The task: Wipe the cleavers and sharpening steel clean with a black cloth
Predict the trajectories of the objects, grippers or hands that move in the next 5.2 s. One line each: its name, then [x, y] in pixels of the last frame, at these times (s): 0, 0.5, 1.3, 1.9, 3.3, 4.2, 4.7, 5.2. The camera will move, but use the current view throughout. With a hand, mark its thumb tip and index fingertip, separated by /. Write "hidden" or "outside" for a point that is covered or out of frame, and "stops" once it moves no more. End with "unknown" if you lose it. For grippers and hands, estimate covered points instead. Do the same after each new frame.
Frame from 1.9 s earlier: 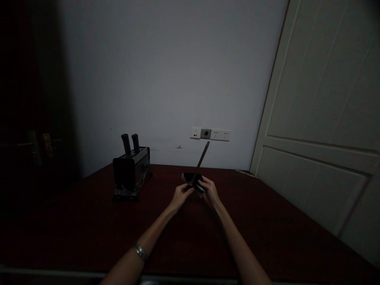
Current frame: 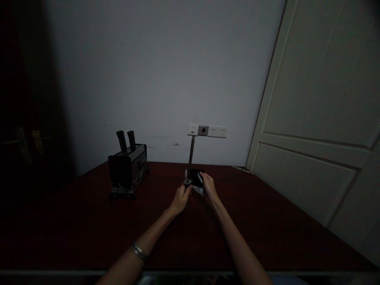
black cloth with white edge: [197, 180] [190, 184] [199, 185] [201, 187] [202, 186] [200, 177] [196, 179] [194, 186]
left hand: [191, 186]/[191, 192] [188, 187]/[192, 185] [190, 186]/[191, 190] [190, 186]/[190, 191] [192, 188]/[192, 194] [190, 185]/[191, 188] [189, 185]/[191, 187] [189, 187]/[191, 184]
right hand: [200, 171]/[197, 173] [189, 179]/[186, 178] [199, 174]/[199, 176] [193, 180]/[193, 179] [193, 181]/[191, 181] [195, 169]/[194, 168] [194, 176]/[190, 175] [193, 183]/[189, 183]

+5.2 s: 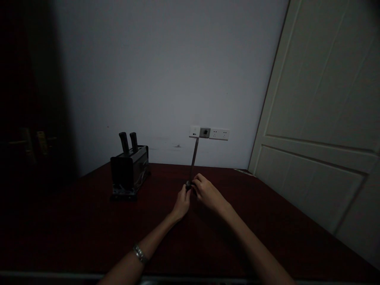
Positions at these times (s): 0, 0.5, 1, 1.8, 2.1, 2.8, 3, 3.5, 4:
black cloth with white edge: [195, 189] [195, 184] [194, 190] [200, 186] [198, 188] [196, 186] [194, 187] [205, 178] [197, 185]
right hand: [195, 186]/[191, 186] [196, 183]/[190, 180] [194, 190]/[188, 188] [199, 180]/[194, 179] [197, 181]/[193, 182] [195, 181]/[192, 182] [193, 185]/[190, 187] [205, 170]/[201, 171] [197, 182]/[193, 180]

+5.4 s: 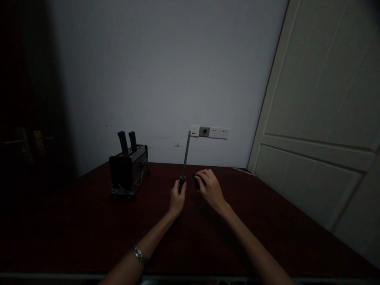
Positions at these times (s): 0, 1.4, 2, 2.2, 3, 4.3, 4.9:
sharpening steel with black handle: [185, 164] [192, 166] [184, 165] [188, 166] [193, 168] [193, 169] [194, 166]
left hand: [185, 184]/[186, 183] [187, 187]/[186, 182] [187, 186]/[187, 182] [189, 187]/[190, 183] [191, 189]/[189, 188] [189, 189]/[189, 188] [192, 189]/[193, 184]
right hand: [198, 177]/[194, 176] [193, 178]/[191, 178] [191, 179]/[189, 178] [191, 181]/[189, 180] [193, 183]/[191, 183] [196, 184]/[193, 183] [197, 176]/[194, 176]

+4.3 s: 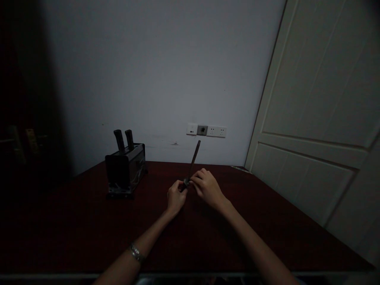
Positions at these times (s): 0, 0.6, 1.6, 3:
sharpening steel with black handle: [191, 167] [192, 164] [189, 163] [180, 146]
left hand: [187, 188]/[186, 186] [190, 188]/[190, 182] [190, 182]/[191, 182] [183, 163]/[187, 165]
right hand: [193, 182]/[190, 181] [194, 174]/[191, 174] [196, 191]/[192, 189] [176, 178]/[174, 177]

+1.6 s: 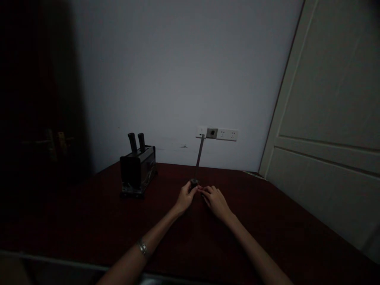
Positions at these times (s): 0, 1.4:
sharpening steel with black handle: [197, 166] [188, 150]
left hand: [199, 186]/[199, 186] [191, 167]/[195, 169]
right hand: [204, 195]/[201, 193] [184, 182]/[182, 180]

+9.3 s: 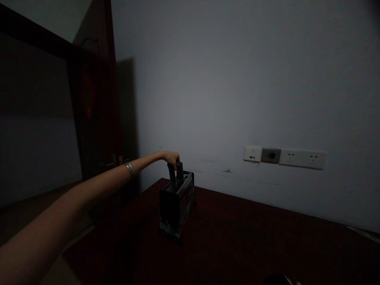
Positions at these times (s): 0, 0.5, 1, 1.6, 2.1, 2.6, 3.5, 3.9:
black cloth with white edge: [281, 279] [281, 279] [281, 279] [281, 279] [281, 279] outside [277, 270] [261, 252]
left hand: [176, 172]/[176, 170] [172, 169]/[180, 166] [189, 143]/[197, 141] [263, 239]/[269, 241] [262, 251]/[269, 257] [264, 256]/[271, 264] [271, 268]/[270, 265] [256, 244]/[259, 246]

